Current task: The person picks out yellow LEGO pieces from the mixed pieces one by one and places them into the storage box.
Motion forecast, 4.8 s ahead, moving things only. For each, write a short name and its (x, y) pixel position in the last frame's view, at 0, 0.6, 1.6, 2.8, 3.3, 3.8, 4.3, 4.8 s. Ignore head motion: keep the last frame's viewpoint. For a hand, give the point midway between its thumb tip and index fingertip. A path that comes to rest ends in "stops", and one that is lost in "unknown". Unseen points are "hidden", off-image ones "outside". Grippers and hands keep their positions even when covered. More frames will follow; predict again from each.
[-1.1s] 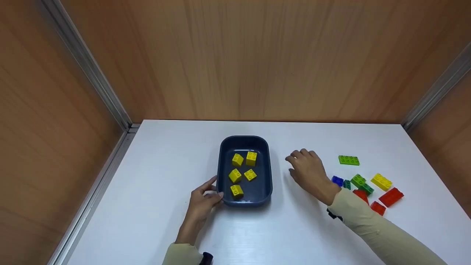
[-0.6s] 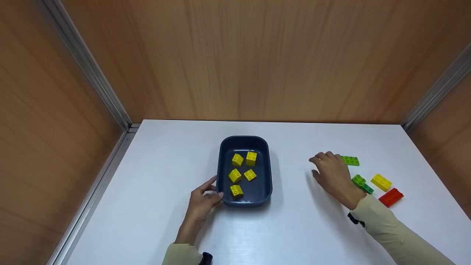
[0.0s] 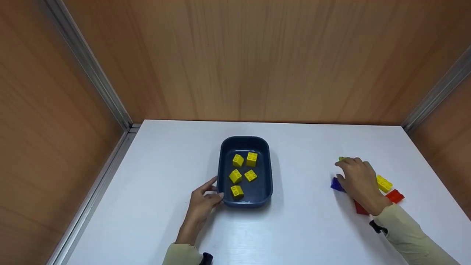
long yellow LEGO brick: (383, 183) (383, 183) (383, 183) (380, 181) (374, 172) (352, 165) (330, 163) (317, 163)
right hand: (334, 170) (350, 174) (374, 181) (378, 182) (370, 173) (348, 165) (327, 164) (314, 163)

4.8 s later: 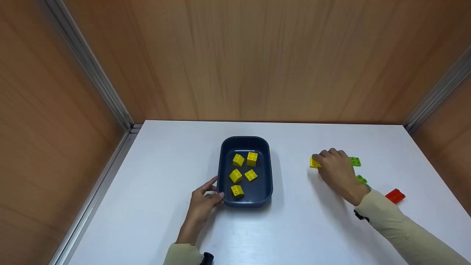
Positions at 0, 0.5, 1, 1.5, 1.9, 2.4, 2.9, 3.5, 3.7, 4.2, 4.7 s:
long yellow LEGO brick: (316, 163) (304, 161) (291, 161) (275, 164) (263, 166) (254, 175) (250, 182) (249, 186) (249, 188) stops
right hand: (314, 163) (301, 161) (288, 162) (272, 163) (259, 165) (247, 170) (243, 178) (241, 182) (240, 183) (242, 183) (242, 179)

